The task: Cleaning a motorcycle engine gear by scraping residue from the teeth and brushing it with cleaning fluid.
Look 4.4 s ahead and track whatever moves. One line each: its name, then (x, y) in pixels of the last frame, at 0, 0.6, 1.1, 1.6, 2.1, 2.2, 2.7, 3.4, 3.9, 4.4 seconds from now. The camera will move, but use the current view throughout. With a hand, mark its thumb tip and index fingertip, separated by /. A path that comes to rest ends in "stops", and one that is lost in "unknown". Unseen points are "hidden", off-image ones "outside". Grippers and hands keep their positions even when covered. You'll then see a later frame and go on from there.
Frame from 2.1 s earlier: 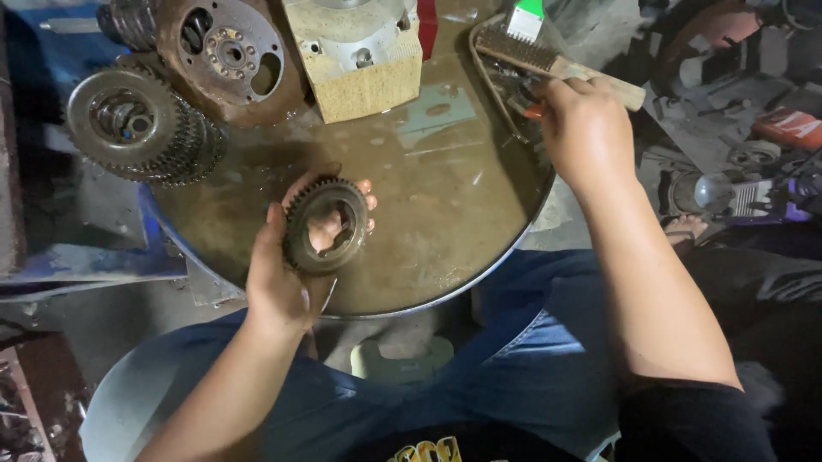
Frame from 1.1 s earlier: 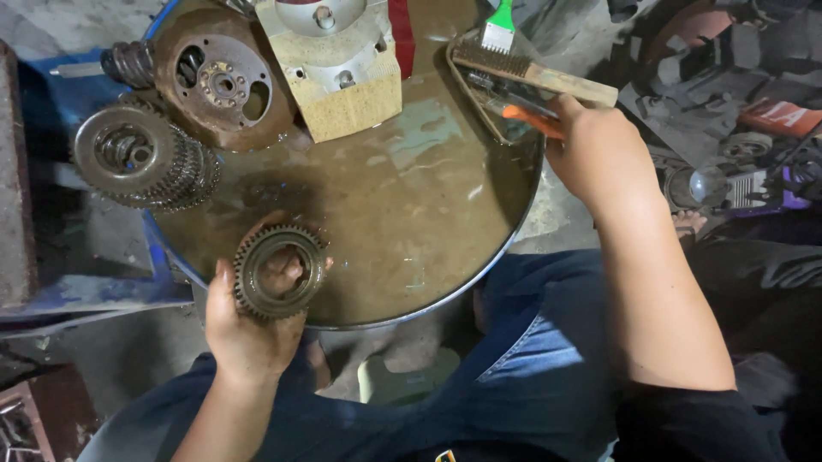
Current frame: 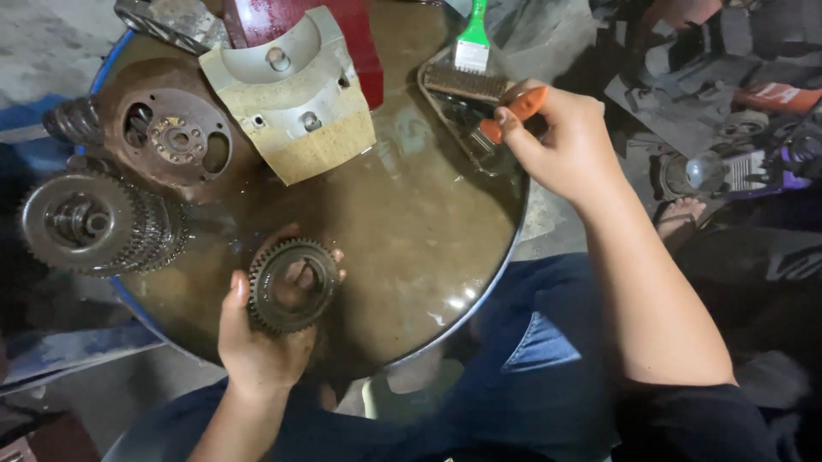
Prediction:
steel ring gear: (293, 285) (301, 273) (319, 260) (307, 248) (288, 249) (288, 251) (286, 255) (293, 256) (300, 259) (281, 257)
orange-handled paintbrush: (503, 121) (481, 150) (398, 244) (384, 264) (375, 276) (374, 277) (381, 255) (396, 237) (386, 250) (383, 254)
left hand: (237, 276)/(295, 234) (249, 264)/(304, 223) (276, 248)/(322, 210) (264, 241)/(303, 203) (233, 247)/(281, 204) (229, 249)/(281, 206) (234, 252)/(282, 213) (241, 244)/(286, 212) (246, 249)/(305, 215) (222, 255)/(272, 214)
right hand: (504, 112)/(510, 128) (505, 140)/(505, 135) (427, 238)/(414, 233) (398, 264)/(388, 262) (387, 276)/(380, 273) (387, 274)/(379, 273) (394, 256)/(384, 251) (413, 246)/(399, 239) (407, 263)/(392, 251) (395, 253)/(385, 248)

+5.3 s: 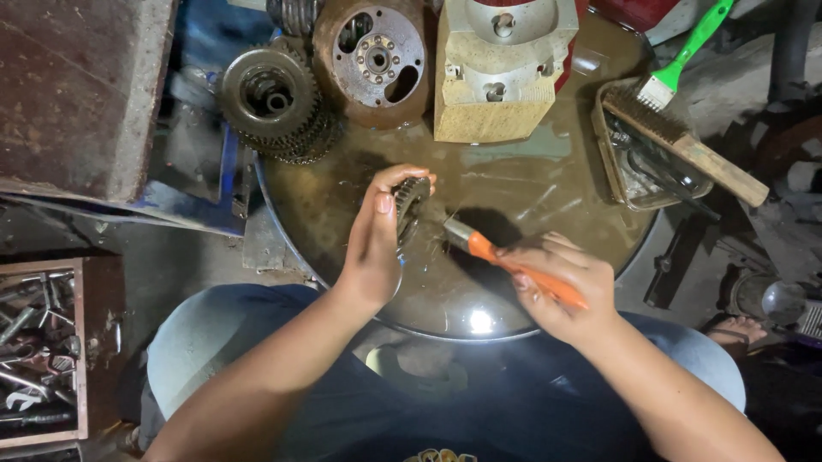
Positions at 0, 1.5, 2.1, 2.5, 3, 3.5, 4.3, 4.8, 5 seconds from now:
steel ring gear: (410, 210) (419, 212) (413, 204) (411, 204) (414, 205) (413, 206) (450, 234) (447, 230) (442, 225)
orange-handled paintbrush: (501, 257) (579, 217) (665, 178) (663, 179) (662, 181) (712, 185) (517, 263) (508, 274) (521, 267)
left hand: (375, 195)/(419, 174) (415, 223)/(436, 185) (399, 216)/(425, 180) (400, 214)/(426, 181) (403, 216)/(428, 182) (398, 214)/(429, 184) (440, 249)/(468, 206) (432, 244)/(459, 206) (426, 239)/(457, 202)
right hand: (511, 274)/(499, 261) (597, 219)/(587, 225) (681, 161)/(681, 171) (668, 164)/(664, 183) (666, 167)/(665, 180) (792, 166)/(736, 186) (531, 268)/(523, 258) (519, 281)/(511, 271) (535, 275)/(522, 264)

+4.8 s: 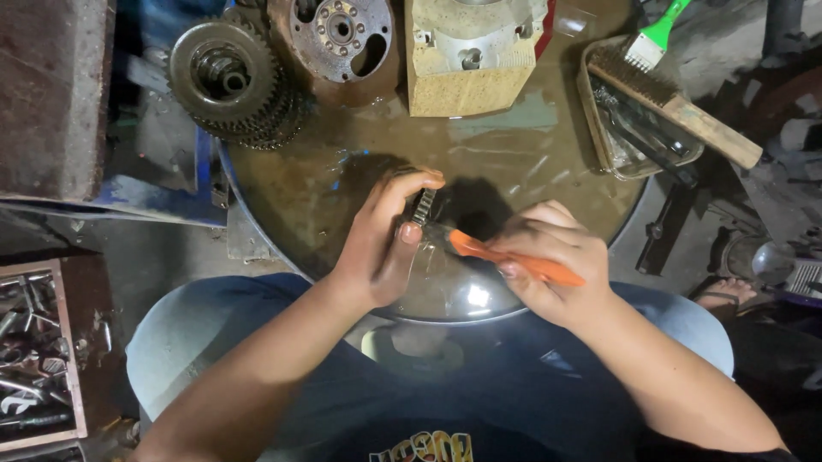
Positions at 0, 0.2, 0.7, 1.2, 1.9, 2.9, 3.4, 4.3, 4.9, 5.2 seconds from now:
steel ring gear: (423, 210) (418, 206) (403, 200) (393, 203) (411, 212) (454, 265) (468, 257) (470, 249) (470, 238) (460, 245)
orange-handled paintbrush: (491, 253) (504, 244) (523, 219) (698, 124) (639, 148) (621, 140) stops
wooden wire brush: (674, 109) (674, 109) (674, 109) (674, 109) (674, 109) (659, 100) (656, 96) (664, 102) (600, 149) (581, 156)
left hand: (406, 227)/(436, 184) (399, 222)/(433, 180) (377, 200)/(418, 169) (365, 187)/(398, 159) (394, 198)/(418, 171) (478, 278)/(480, 231) (494, 275)/(493, 228) (495, 268)/(492, 224) (496, 256)/(484, 205) (499, 259)/(481, 202)
right hand: (501, 260)/(493, 250) (517, 253)/(505, 241) (544, 235)/(530, 223) (722, 123)/(703, 121) (641, 194)/(630, 148) (663, 120)/(674, 95) (665, 117)/(682, 97) (674, 131)/(700, 117) (587, 176)/(596, 150) (547, 196)/(567, 172)

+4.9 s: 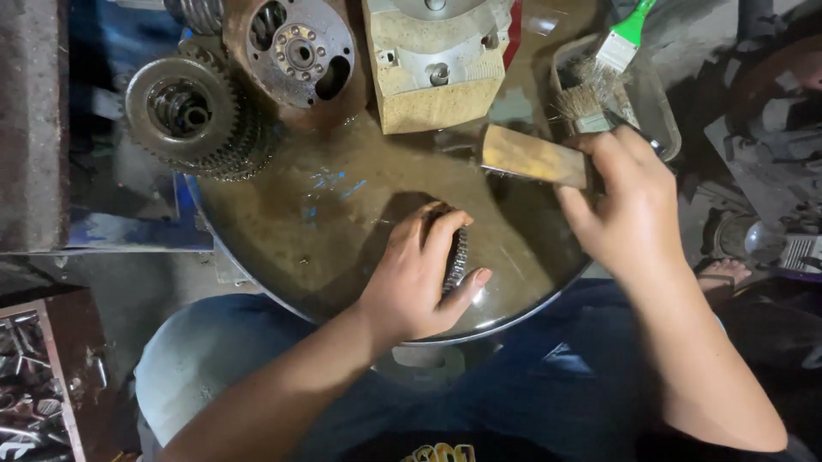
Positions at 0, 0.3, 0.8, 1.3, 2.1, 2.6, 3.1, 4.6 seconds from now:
steel ring gear: (456, 257) (447, 265) (437, 273) (441, 247) (446, 259) (451, 273) stops
wooden wire brush: (578, 168) (559, 183) (516, 233) (509, 236) (505, 248) (499, 266) (517, 241) (516, 240)
left hand: (484, 274)/(468, 222) (487, 278)/(465, 218) (483, 294)/(449, 215) (483, 301)/(452, 215) (484, 307)/(457, 239) (478, 314)/(456, 249) (482, 301)/(454, 252) (479, 304)/(454, 253)
right hand: (571, 182)/(579, 156) (531, 210)/(550, 182) (507, 216)/(523, 228) (487, 219)/(527, 227) (501, 216)/(511, 230) (482, 241)/(502, 257) (511, 210)/(527, 223) (505, 212)/(523, 223)

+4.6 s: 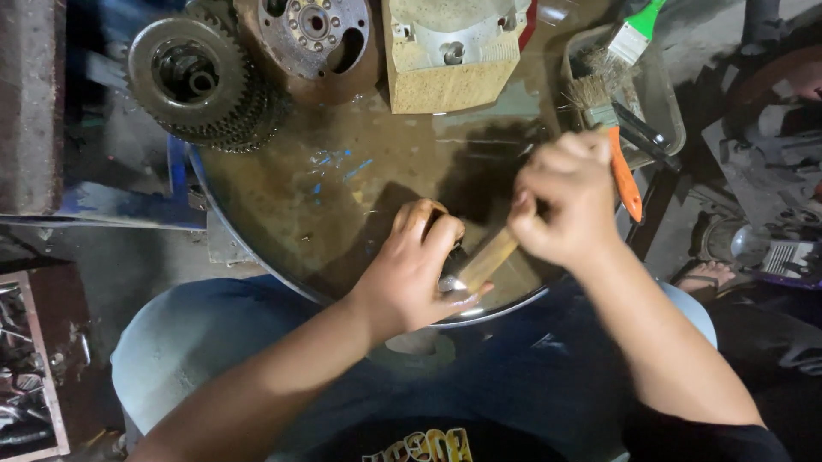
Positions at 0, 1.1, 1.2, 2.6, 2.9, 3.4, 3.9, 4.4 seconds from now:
wooden wire brush: (520, 227) (508, 243) (523, 223) (506, 245) (520, 223) (507, 245) (511, 240) (524, 211)
left hand: (480, 289)/(459, 238) (475, 302)/(456, 238) (479, 288)/(456, 238) (472, 302)/(461, 231) (481, 285)/(457, 233) (470, 302)/(463, 239) (470, 298)/(448, 235) (483, 280)/(444, 232)
right hand: (512, 198)/(528, 210) (489, 231)/(506, 238) (517, 194)/(533, 202) (484, 235)/(497, 222) (517, 196)/(528, 184) (488, 236)/(497, 224) (490, 229)/(504, 219) (520, 185)/(529, 177)

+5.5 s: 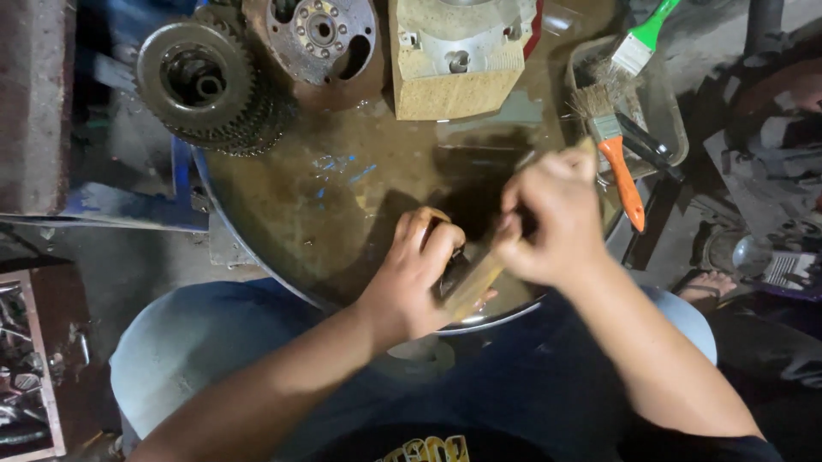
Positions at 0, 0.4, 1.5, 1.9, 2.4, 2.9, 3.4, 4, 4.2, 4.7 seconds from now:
wooden wire brush: (516, 237) (509, 244) (506, 251) (502, 257) (495, 264) (503, 254) (518, 227) (516, 230) (512, 237) (526, 216)
left hand: (485, 297)/(459, 243) (481, 306)/(454, 247) (476, 303)/(464, 241) (484, 296)/(463, 246) (469, 286)/(461, 244) (471, 293)/(455, 241) (483, 291)/(453, 245) (485, 281)/(455, 249) (487, 288)/(455, 246) (480, 288)/(454, 240)
right hand: (499, 225)/(509, 215) (490, 233)/(501, 226) (486, 240)/(496, 236) (487, 239)/(499, 234) (470, 259)/(482, 255) (479, 246)/(489, 242) (503, 214)/(514, 205) (499, 216)/(508, 211) (490, 227)/(504, 224) (519, 198)/(529, 187)

